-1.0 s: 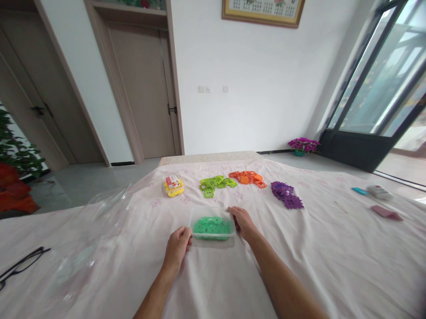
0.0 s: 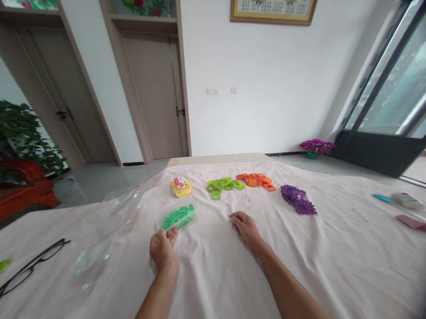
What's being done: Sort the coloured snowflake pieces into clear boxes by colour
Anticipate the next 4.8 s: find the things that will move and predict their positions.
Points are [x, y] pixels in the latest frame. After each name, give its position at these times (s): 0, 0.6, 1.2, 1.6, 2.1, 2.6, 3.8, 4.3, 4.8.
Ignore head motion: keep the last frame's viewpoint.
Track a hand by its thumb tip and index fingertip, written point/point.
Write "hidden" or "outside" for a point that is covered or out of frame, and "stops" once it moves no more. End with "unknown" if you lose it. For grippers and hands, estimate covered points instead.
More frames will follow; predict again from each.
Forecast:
clear box of green snowflake pieces: [178, 217] [164, 210] stops
clear plastic box: hidden hidden hidden [115, 206] [117, 202] [201, 206] [207, 231] stops
clear lid with label: hidden hidden hidden hidden hidden hidden [258, 189] [257, 225] [256, 223]
left hand: [164, 229]/[165, 234] [169, 222]/[173, 220] [149, 211]/[146, 201] [127, 213]/[119, 204] [120, 211]/[116, 207] [192, 228]/[196, 213] [203, 242]/[203, 227] stops
right hand: [233, 219]/[230, 218] [232, 220]/[229, 220] [232, 219]/[229, 219] [233, 218]/[230, 218] [234, 219]/[230, 218] [236, 218]/[232, 218] [265, 197]/[263, 197] [252, 222]/[261, 210] [246, 240]/[247, 220]

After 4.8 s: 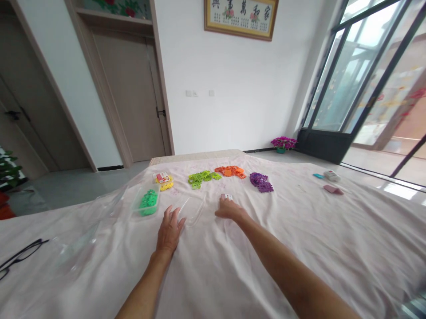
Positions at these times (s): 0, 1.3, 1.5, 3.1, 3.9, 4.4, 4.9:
clear plastic box: [189, 211] [179, 207] stops
clear lid with label: [227, 200] [243, 184] [226, 173] hidden [207, 176] [218, 184] [221, 192]
pile of lime snowflake pieces: [203, 178] [203, 178] [203, 178] [203, 178] [203, 178] [201, 187] [205, 179]
left hand: [183, 218]/[181, 209] [179, 216]/[180, 213] [175, 215]/[176, 214] stops
right hand: [219, 214]/[220, 199] [245, 192]/[241, 192] [237, 175]/[233, 174] unknown

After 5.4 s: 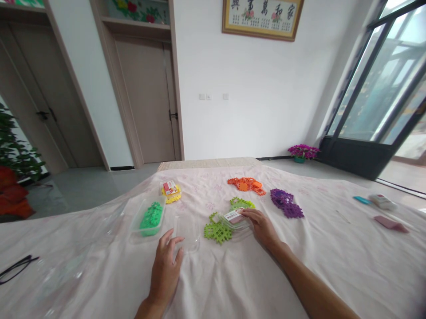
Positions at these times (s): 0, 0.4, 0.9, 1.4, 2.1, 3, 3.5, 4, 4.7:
clear plastic box: [186, 232] [186, 232] [186, 232] [186, 232] [187, 234] [190, 242] [188, 247] [192, 247] [196, 251]
clear lid with label: [236, 218] [249, 202] [270, 212] [268, 217] hidden [270, 227] stops
lime round snowflake piece: hidden hidden hidden hidden hidden hidden hidden [228, 229] [198, 231]
left hand: [179, 248]/[182, 241] [180, 248]/[183, 240] [179, 249]/[182, 240] [180, 250]/[183, 241] [184, 250]/[186, 244] [186, 251]/[191, 245] [201, 257]/[200, 246] [176, 238]/[177, 228] [174, 239]/[177, 228]
right hand: [250, 217]/[241, 213] [256, 210]/[254, 203] [280, 218]/[285, 212] [277, 223]/[280, 215] unknown

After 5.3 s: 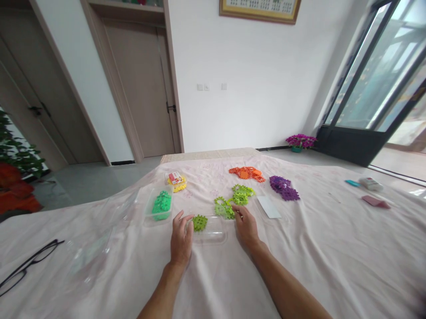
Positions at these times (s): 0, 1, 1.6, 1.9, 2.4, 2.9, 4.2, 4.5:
lime snowflake piece: hidden hidden hidden hidden hidden [230, 205] [205, 229] [205, 229]
left hand: [190, 222]/[194, 217] [191, 221]/[194, 216] [191, 221]/[194, 215] [193, 223]/[193, 213] [200, 227]/[205, 225] [193, 222]/[197, 218] [193, 223]/[200, 220] [196, 223]/[202, 221]
right hand: [236, 212]/[231, 207] [237, 216]/[235, 205] [242, 204]/[237, 202] [221, 212]/[216, 205] [236, 209]/[231, 207] [234, 204]/[232, 204] [209, 222]/[207, 227] [208, 223]/[210, 230]

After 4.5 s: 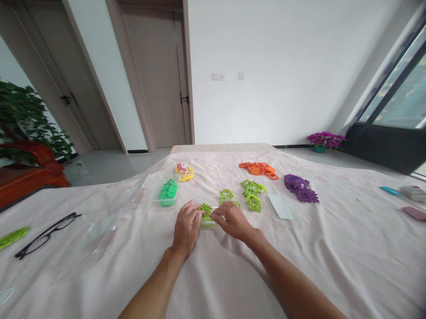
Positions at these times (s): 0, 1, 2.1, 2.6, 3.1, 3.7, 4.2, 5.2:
clear plastic box: [210, 217] [214, 218] [214, 216] [214, 215] [215, 215] [214, 212] [214, 209] [210, 209]
lime round snowflake piece: hidden [235, 206] [220, 211] [220, 211] [220, 211] [220, 211] [220, 211] hidden
lime snowflake piece: hidden hidden hidden hidden [229, 200] [230, 200] [231, 187] [215, 205]
left hand: [199, 214]/[206, 212] [212, 225]/[207, 218] [211, 223]/[207, 219] [209, 221]/[206, 217] [208, 220]/[206, 217] [208, 215]/[208, 214] [208, 215]/[210, 210] [196, 205]/[198, 198]
right hand: [211, 214]/[214, 222] [236, 212]/[235, 204] [225, 207]/[222, 204] [234, 206]/[226, 194] [231, 204]/[226, 197] [233, 204]/[230, 200] [232, 193]/[232, 185] [209, 198]/[214, 205]

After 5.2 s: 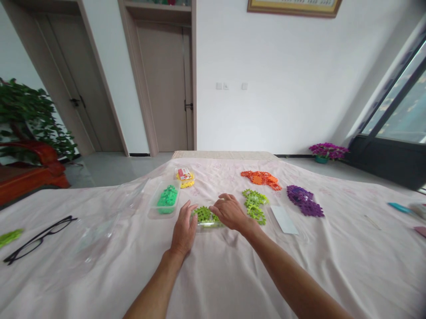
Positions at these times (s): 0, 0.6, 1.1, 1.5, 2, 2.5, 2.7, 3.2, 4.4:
lime snowflake piece with square hole: [227, 203] [227, 203] [227, 203] [233, 197] [223, 203] [219, 212] stops
lime ring snowflake piece: hidden hidden hidden hidden hidden hidden hidden [260, 208] [238, 199]
left hand: [195, 215]/[198, 206] [195, 215]/[198, 207] [208, 225]/[209, 220] [207, 224]/[208, 220] [207, 224]/[208, 216] [207, 224]/[208, 218] [206, 223]/[209, 218] [203, 219]/[205, 218] [198, 215]/[206, 210]
right hand: [210, 208]/[214, 215] [228, 192]/[223, 192] [230, 208]/[226, 202] [230, 202]/[232, 191] [221, 209]/[222, 196] [261, 201]/[259, 199] [258, 207]/[258, 208] [264, 209]/[261, 211] [243, 198]/[239, 192]

